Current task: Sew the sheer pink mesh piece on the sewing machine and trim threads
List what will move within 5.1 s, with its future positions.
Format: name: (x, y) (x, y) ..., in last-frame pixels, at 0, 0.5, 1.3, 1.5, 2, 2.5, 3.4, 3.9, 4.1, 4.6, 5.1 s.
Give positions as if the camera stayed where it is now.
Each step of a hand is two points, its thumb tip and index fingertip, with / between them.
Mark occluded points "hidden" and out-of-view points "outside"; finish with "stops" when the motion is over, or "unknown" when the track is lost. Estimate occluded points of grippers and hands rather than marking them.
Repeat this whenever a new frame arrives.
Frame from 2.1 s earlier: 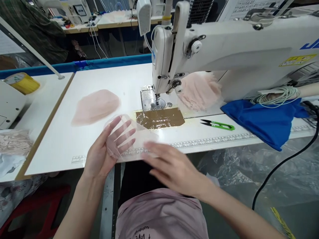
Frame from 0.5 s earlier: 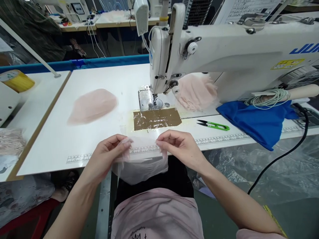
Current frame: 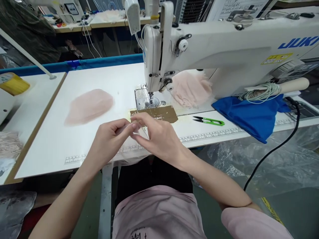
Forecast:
sheer pink mesh piece: (133, 147) (128, 143) (132, 143) (133, 145) (141, 148) (141, 150) (141, 150) (141, 153) (143, 154) (150, 156) (149, 119)
left hand: (138, 124)/(132, 137) (136, 119)/(130, 129) (142, 125)/(136, 127) (142, 128)/(139, 128) (140, 134)/(141, 132) (140, 135)/(138, 138) (141, 135)/(139, 139) (139, 136)/(137, 137) (140, 138)/(145, 130) (149, 143)/(154, 141) (149, 115)/(147, 112)
right hand: (135, 134)/(132, 122) (139, 125)/(136, 120) (141, 124)/(142, 123) (145, 127)/(144, 128) (150, 131)/(147, 133) (149, 133)/(146, 134) (149, 133)/(145, 135) (145, 139)/(143, 138) (151, 142)/(148, 142) (158, 147)/(157, 152) (152, 111)/(151, 114)

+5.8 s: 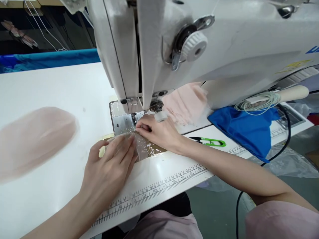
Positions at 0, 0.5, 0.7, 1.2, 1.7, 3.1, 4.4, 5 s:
sheer pink mesh piece: (140, 143) (140, 143) (140, 143) (141, 142) (140, 141) (138, 140) (130, 136) (131, 139)
left hand: (134, 151)/(138, 141) (133, 141)/(139, 131) (133, 140)/(140, 130) (133, 140)/(139, 130) (133, 140)/(139, 130) (132, 141)/(139, 129) (132, 173)/(130, 165) (121, 142)/(126, 143)
right hand: (139, 127)/(138, 131) (151, 130)/(143, 129) (152, 129)/(143, 127) (153, 129)/(145, 128) (151, 129)/(143, 127) (154, 131)/(147, 134) (153, 140)/(148, 146) (145, 140)/(144, 144)

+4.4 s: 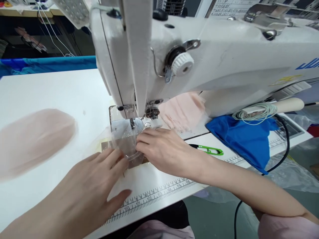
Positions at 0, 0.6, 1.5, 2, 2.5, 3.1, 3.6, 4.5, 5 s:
sheer pink mesh piece: (127, 141) (128, 144) (134, 135) (135, 144) (134, 138) (134, 132) (132, 129) (130, 126) (129, 125)
left hand: (127, 179)/(126, 171) (118, 147)/(123, 148) (132, 140)/(127, 147) (134, 152)/(132, 152) (126, 156)/(138, 147) (127, 143)/(137, 134) (126, 148)/(136, 137) (126, 142)/(136, 133) (127, 142)/(136, 132)
right hand: (150, 146)/(145, 152) (141, 145)/(141, 149) (145, 128)/(140, 130) (147, 141)/(147, 147) (146, 143)/(144, 149) (147, 133)/(144, 140) (143, 135)/(139, 135) (142, 132)/(138, 133) (142, 131)/(139, 132)

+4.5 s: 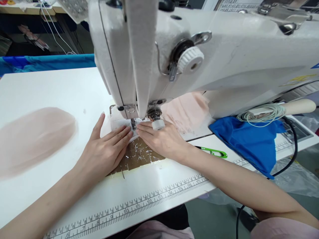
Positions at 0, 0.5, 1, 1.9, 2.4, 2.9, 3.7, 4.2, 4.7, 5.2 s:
sheer pink mesh piece: (131, 126) (130, 125) (127, 150) (139, 141) (141, 141) (141, 140) (137, 137) (134, 133) (135, 131) (138, 131)
left hand: (126, 143)/(137, 133) (127, 142)/(137, 133) (123, 143)/(126, 138) (123, 144)/(136, 138) (123, 148)/(138, 135) (126, 148)/(139, 135) (125, 146)/(136, 133) (127, 142)/(133, 134) (136, 128)/(132, 128) (127, 146)/(137, 137)
right hand: (143, 132)/(139, 134) (143, 131)/(140, 132) (142, 139)/(136, 142) (137, 134)/(140, 128) (140, 129)/(137, 121) (141, 129)/(137, 125) (141, 136)/(139, 132) (140, 139)/(140, 143) (138, 126)/(140, 127) (145, 142)/(142, 148)

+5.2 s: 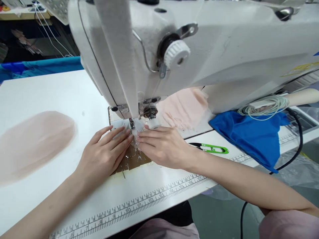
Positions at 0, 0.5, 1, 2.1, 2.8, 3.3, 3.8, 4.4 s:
sheer pink mesh piece: (137, 131) (135, 133) (134, 131) (131, 126) (130, 124) (128, 124) (130, 128) (120, 172)
left hand: (126, 146)/(135, 137) (125, 147)/(135, 137) (125, 146)/(133, 135) (128, 142)/(130, 129) (128, 139)/(129, 125) (127, 139)/(127, 122) (123, 140)/(127, 130) (104, 153)/(98, 169)
right hand: (144, 142)/(142, 148) (146, 140)/(142, 146) (145, 139)/(141, 144) (138, 140)/(135, 136) (135, 138)/(134, 130) (138, 136)/(136, 129) (149, 129)/(141, 132) (128, 157)/(122, 159)

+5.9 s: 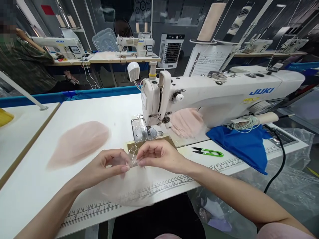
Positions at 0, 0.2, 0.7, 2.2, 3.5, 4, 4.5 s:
sheer pink mesh piece: (128, 182) (131, 184) (134, 183) (125, 167) (91, 139) (88, 139) (88, 139)
left hand: (132, 167)/(129, 169) (137, 167)/(136, 169) (139, 166)/(140, 167) (120, 238)/(125, 231) (84, 123)/(86, 122) (70, 119)/(74, 115) unknown
right hand: (139, 166)/(138, 160) (137, 166)/(136, 161) (140, 162)/(140, 165) (116, 149)/(120, 147) (106, 134)/(100, 125) (123, 142)/(113, 138) (201, 122)/(194, 120)

